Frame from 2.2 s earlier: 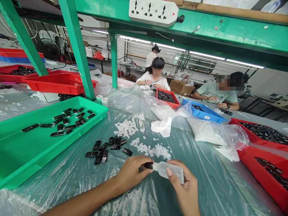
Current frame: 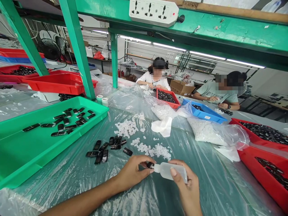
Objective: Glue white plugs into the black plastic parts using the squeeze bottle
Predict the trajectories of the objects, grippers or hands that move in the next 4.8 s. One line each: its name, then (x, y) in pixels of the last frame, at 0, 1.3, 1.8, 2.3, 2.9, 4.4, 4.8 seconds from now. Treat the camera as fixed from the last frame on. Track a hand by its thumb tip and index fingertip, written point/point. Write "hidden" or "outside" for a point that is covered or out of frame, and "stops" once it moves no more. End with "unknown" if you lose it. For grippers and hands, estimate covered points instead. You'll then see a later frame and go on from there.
translucent squeeze bottle: (172, 172) (180, 163) (178, 163) (172, 164) (172, 168) (184, 155) (186, 159)
black plastic part: (150, 165) (150, 167) (150, 162) (149, 163) (149, 164) (149, 165) (150, 172)
left hand: (154, 169)/(158, 163) (155, 172)/(158, 168) (155, 170)/(156, 163) (153, 167)/(154, 162) (153, 168)/(154, 165) (154, 170)/(156, 165) (156, 177)/(161, 175)
right hand: (172, 167)/(170, 166) (189, 158)/(178, 157) (185, 157)/(177, 159) (177, 158)/(169, 159) (173, 162)/(169, 162) (180, 155)/(184, 150) (182, 159)/(188, 156)

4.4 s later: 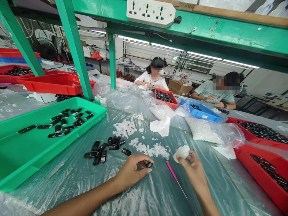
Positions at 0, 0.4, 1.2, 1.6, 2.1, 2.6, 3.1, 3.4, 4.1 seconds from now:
pink-handled pick tool: (174, 175) (174, 175) (174, 168) (182, 177) (173, 177) (170, 186) (169, 193) (169, 193) (171, 166)
black plastic part: (148, 164) (149, 172) (149, 176) (150, 175) (150, 174) (151, 174) (151, 174) (151, 174) (151, 177)
left hand: (152, 169)/(154, 165) (154, 177)/(159, 175) (152, 178)/(161, 178) (151, 178)/(161, 177) (151, 176)/(162, 173) (153, 177)/(162, 173) (153, 175)/(161, 172) (153, 176)/(162, 171) (156, 183)/(163, 176)
right hand: (178, 154)/(182, 149) (180, 158)/(186, 155) (175, 169)/(175, 173) (183, 179)/(183, 176) (175, 179)/(174, 176) (171, 187)/(169, 182) (171, 189)/(167, 185) (171, 190)/(168, 187) (171, 165)/(171, 167)

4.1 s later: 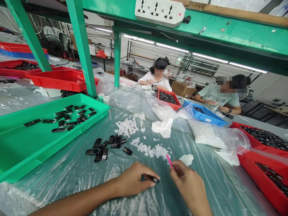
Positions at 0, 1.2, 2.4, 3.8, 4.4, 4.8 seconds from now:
pink-handled pick tool: (173, 168) hidden (182, 188) stops
black plastic part: (152, 178) (147, 155) (151, 162) (151, 161) (150, 164) (151, 165)
small white plug: hidden hidden hidden (160, 155) (156, 164) (157, 165)
left hand: (157, 184)/(164, 178) (151, 159)/(152, 161) (153, 164)/(155, 174) (154, 164)/(154, 171) (155, 166)/(159, 165) (156, 167)/(160, 171)
right hand: (173, 167)/(173, 169) (153, 155)/(151, 157) (155, 165)/(153, 155) (161, 155)/(159, 156) (159, 163)/(159, 166) (160, 164)/(157, 160)

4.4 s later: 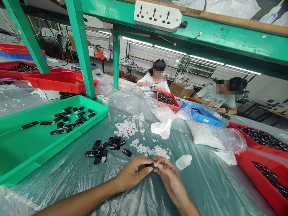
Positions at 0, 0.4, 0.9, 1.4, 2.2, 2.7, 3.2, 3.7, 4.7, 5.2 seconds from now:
black plastic part: (150, 165) (150, 166) (151, 166) (150, 166) (91, 104) hidden hidden hidden hidden hidden
black plastic part: (127, 152) (127, 152) (127, 152) (127, 152) (127, 152) (127, 152) (126, 153) (139, 156) (154, 159) (153, 159)
left hand: (155, 167)/(159, 166) (155, 168)/(159, 172) (156, 168)/(157, 177) (154, 165)/(158, 171) (97, 106)/(96, 103) (112, 146)/(118, 143) (126, 157)/(130, 151) (140, 161)/(139, 157) (153, 156)/(157, 157) (151, 155)/(156, 155)
right hand: (159, 164)/(158, 166) (159, 164)/(157, 161) (157, 162)/(157, 162) (156, 162)/(153, 159) (159, 164)/(160, 153) (155, 169)/(152, 163) (152, 173)/(147, 168) (156, 170)/(151, 164) (159, 164)/(155, 165) (158, 162)/(157, 171)

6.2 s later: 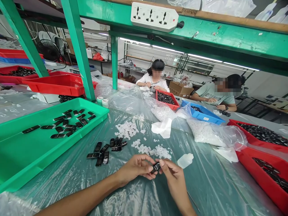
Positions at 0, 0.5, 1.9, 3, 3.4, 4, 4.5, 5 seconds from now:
translucent squeeze bottle: (185, 160) (185, 160) (185, 160) (185, 160) (185, 161) (182, 156) (170, 161) (168, 166)
black plastic part: hidden hidden (128, 142) (149, 150) (147, 162) stops
left hand: (155, 167)/(157, 166) (155, 169)/(156, 165) (135, 143)/(134, 146) (151, 154)/(151, 150) (153, 168)/(149, 165) (151, 166)/(155, 161) stops
right hand: (161, 162)/(158, 170) (158, 163)/(153, 164) (156, 169)/(151, 164) (189, 154)/(190, 146) (185, 166)/(184, 159) (185, 156)/(177, 151) (174, 157)/(168, 156) (167, 164)/(166, 161)

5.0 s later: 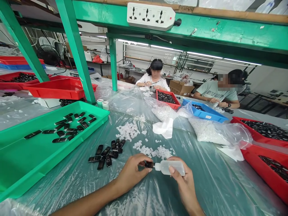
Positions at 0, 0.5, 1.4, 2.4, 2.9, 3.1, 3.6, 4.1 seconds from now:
black plastic part: (149, 164) (150, 165) (149, 167) (149, 169) (147, 169) (147, 170) (150, 169) (150, 167)
left hand: (152, 168)/(155, 163) (152, 168)/(154, 164) (151, 173)/(152, 167) (153, 178)/(153, 166) unknown

